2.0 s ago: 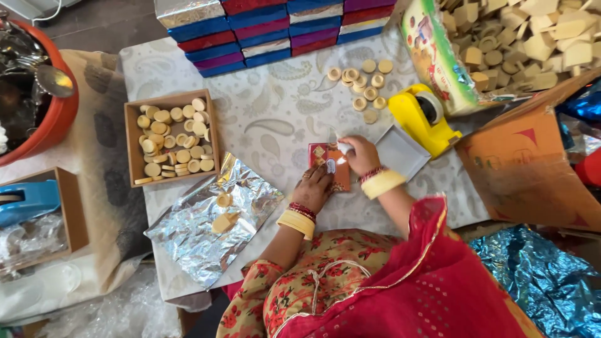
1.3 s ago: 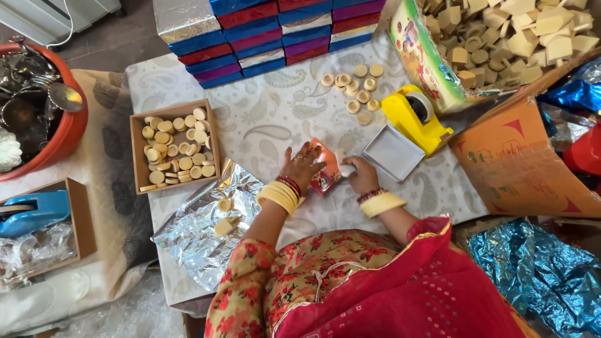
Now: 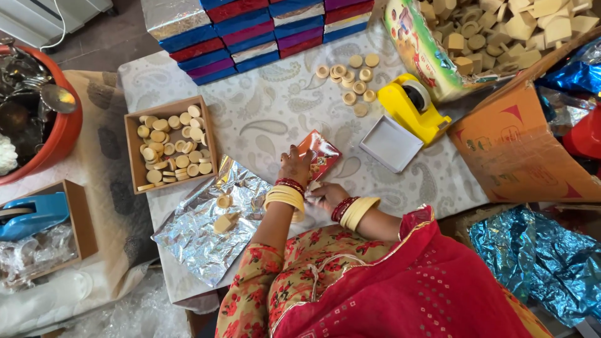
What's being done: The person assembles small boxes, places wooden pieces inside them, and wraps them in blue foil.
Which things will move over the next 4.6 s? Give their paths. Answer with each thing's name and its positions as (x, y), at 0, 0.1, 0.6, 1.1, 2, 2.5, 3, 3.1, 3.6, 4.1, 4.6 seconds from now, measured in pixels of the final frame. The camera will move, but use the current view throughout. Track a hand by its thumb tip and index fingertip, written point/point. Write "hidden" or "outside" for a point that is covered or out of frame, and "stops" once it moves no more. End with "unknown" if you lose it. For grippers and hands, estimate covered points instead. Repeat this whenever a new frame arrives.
small orange printed box: (317, 155) (318, 154) (322, 154) (255, 138) (249, 144) (250, 136) (250, 136) (250, 136) (250, 136) (251, 137) (257, 143)
blue and silver foil sheet: (214, 223) (214, 223) (214, 223) (214, 223) (214, 223) (214, 223) (214, 223) (214, 223) (181, 223) (238, 209) (260, 201)
small white cloth: (313, 194) (320, 196) (367, 187) hidden hidden hidden hidden (402, 188) stops
wooden block with peg: (224, 223) (224, 223) (224, 223) (224, 223) (224, 223) (256, 202) (276, 189) (280, 187) (357, 145) (390, 121) (390, 121)
flat wooden piece with peg: hidden hidden hidden (295, 199) (342, 190) (342, 185) (331, 186) (347, 187) stops
round wooden disc: (224, 201) (224, 201) (224, 201) (224, 201) (224, 201) (203, 207) (231, 192) (272, 179) hidden hidden hidden
left hand: (304, 173)/(309, 150) (305, 182)/(310, 150) (318, 184)/(307, 145) (269, 166)/(237, 137) (259, 160)/(243, 144) (238, 210)/(217, 201) (258, 192)/(243, 188) (288, 185)/(279, 178) (249, 187)/(209, 193) (294, 215)/(279, 202) (311, 213)/(300, 182)
right hand: (315, 190)/(315, 180) (322, 186)/(320, 177) (370, 192)/(367, 183) (344, 192)/(339, 180) (348, 196)/(340, 182) (353, 190)/(346, 175) (339, 201)/(334, 172) (320, 208)/(316, 170) (349, 150)/(350, 130) (277, 133)/(288, 117) (274, 145)/(284, 129)

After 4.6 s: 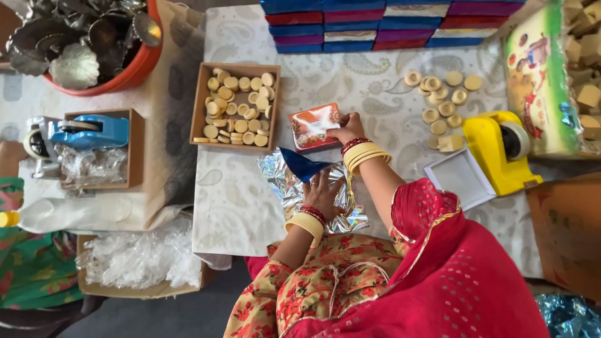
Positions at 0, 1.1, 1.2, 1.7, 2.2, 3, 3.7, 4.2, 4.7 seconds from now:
small orange printed box: (316, 127) (359, 159) (349, 154) (336, 168) (345, 164) (349, 167) (352, 170) (344, 167) hidden
blue and silver foil sheet: (310, 190) (342, 191) (340, 191) (334, 184) (349, 172) (358, 181) (357, 181) (354, 194) (369, 193)
left hand: (343, 212)/(343, 178) (356, 228)/(356, 201) (341, 236)/(345, 207) (336, 221)/(335, 215) (346, 174)/(343, 163) (323, 159)/(316, 155) (359, 193)/(361, 175) (362, 192)/(365, 172) (361, 190)/(350, 166)
right hand: (328, 133)/(342, 120) (374, 168)/(380, 150) (362, 162)/(371, 143) (367, 171)/(357, 166) (368, 178)/(364, 169) (372, 159)/(368, 152) (375, 155)/(368, 151) (356, 148)/(352, 148) (367, 171)/(357, 166)

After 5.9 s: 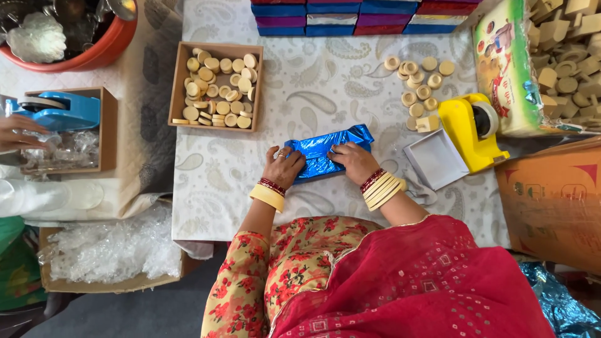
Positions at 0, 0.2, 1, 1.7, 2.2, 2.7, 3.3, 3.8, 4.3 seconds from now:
blue and silver foil sheet: (324, 153) (322, 154) (323, 153) (313, 154) (325, 156) (332, 166) (338, 168) (341, 167) (334, 170)
left hand: (297, 163)/(302, 159) (292, 166)/(302, 159) (319, 188)/(317, 156) (301, 154)/(278, 153) (309, 147)/(289, 138) (329, 170)/(308, 138) (338, 160)/(325, 144) (341, 147)/(339, 146) (321, 177)/(314, 143)
right hand: (344, 161)/(328, 156) (346, 162)/(330, 157) (359, 158)/(351, 149) (339, 158)/(341, 148) (342, 174)/(352, 156) (342, 163)/(341, 150) (342, 165)/(343, 154) stops

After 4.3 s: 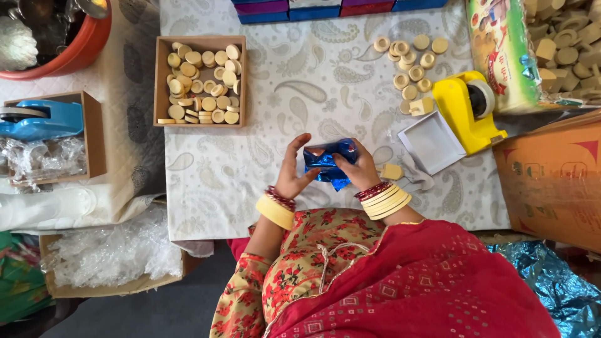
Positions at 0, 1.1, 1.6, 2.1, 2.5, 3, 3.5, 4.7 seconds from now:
left hand: (316, 170)/(307, 135) (315, 158)/(316, 140) (319, 156)/(318, 142) (319, 156)/(318, 145) (317, 159)/(319, 147) (318, 177)/(320, 158) (318, 174)/(316, 151) (319, 170)/(321, 160)
right hand: (334, 157)/(336, 146) (333, 157)/(338, 142) (354, 159)/(351, 131) (340, 160)/(340, 137) (340, 158)/(336, 146) (343, 165)/(336, 158) (343, 164)/(335, 158) (337, 161)/(337, 141)

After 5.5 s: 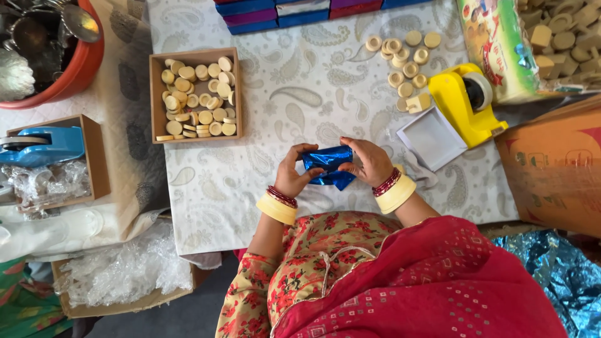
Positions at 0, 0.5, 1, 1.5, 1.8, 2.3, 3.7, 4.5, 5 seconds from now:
blue and silver foil sheet: (329, 164) (328, 165) (329, 164) (328, 164) (325, 164) (327, 162) (327, 162) (331, 164) (343, 164)
left hand: (321, 171)/(312, 147) (315, 173)/(317, 161) (315, 169)/(314, 155) (312, 165)/(304, 162) (307, 168)/(306, 167) (314, 172)/(308, 174) (317, 170)/(304, 151) (331, 169)/(319, 146) (339, 170)/(339, 147)
right hand: (337, 169)/(343, 138) (338, 172)/(336, 145) (338, 168)/(331, 146) (336, 170)/(330, 148) (335, 168)/(327, 149) (337, 167)/(334, 161) (341, 168)/(344, 133) (339, 172)/(342, 136) (340, 174)/(342, 140)

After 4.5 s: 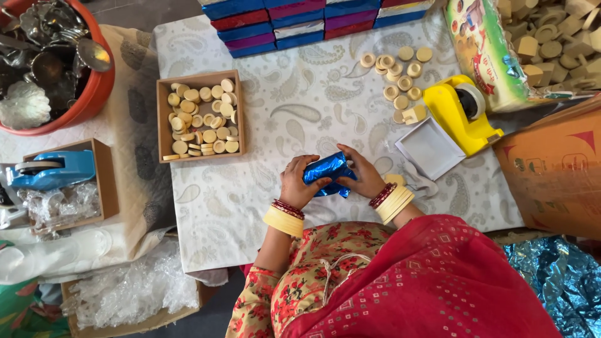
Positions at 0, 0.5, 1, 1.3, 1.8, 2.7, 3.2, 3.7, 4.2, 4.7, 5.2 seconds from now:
blue and silver foil sheet: (329, 173) (339, 172) (338, 173) (324, 167) (317, 168) (318, 172) (317, 174) (323, 170) stops
left hand: (328, 178)/(316, 157) (336, 178)/(335, 156) (332, 180)/(333, 160) (318, 170)/(312, 154) (316, 176)/(301, 150) (311, 172)/(303, 156) (300, 175)/(284, 169) (334, 175)/(311, 153) (341, 184)/(328, 164) stops
right hand: (336, 181)/(338, 146) (338, 182)/(338, 150) (341, 180)/(338, 152) (344, 172)/(345, 145) (325, 168)/(328, 144) (326, 163)/(316, 153) (328, 169)/(323, 150) (339, 168)/(343, 157) (343, 159)/(343, 156) (333, 159)/(332, 155) (335, 158)/(334, 151)

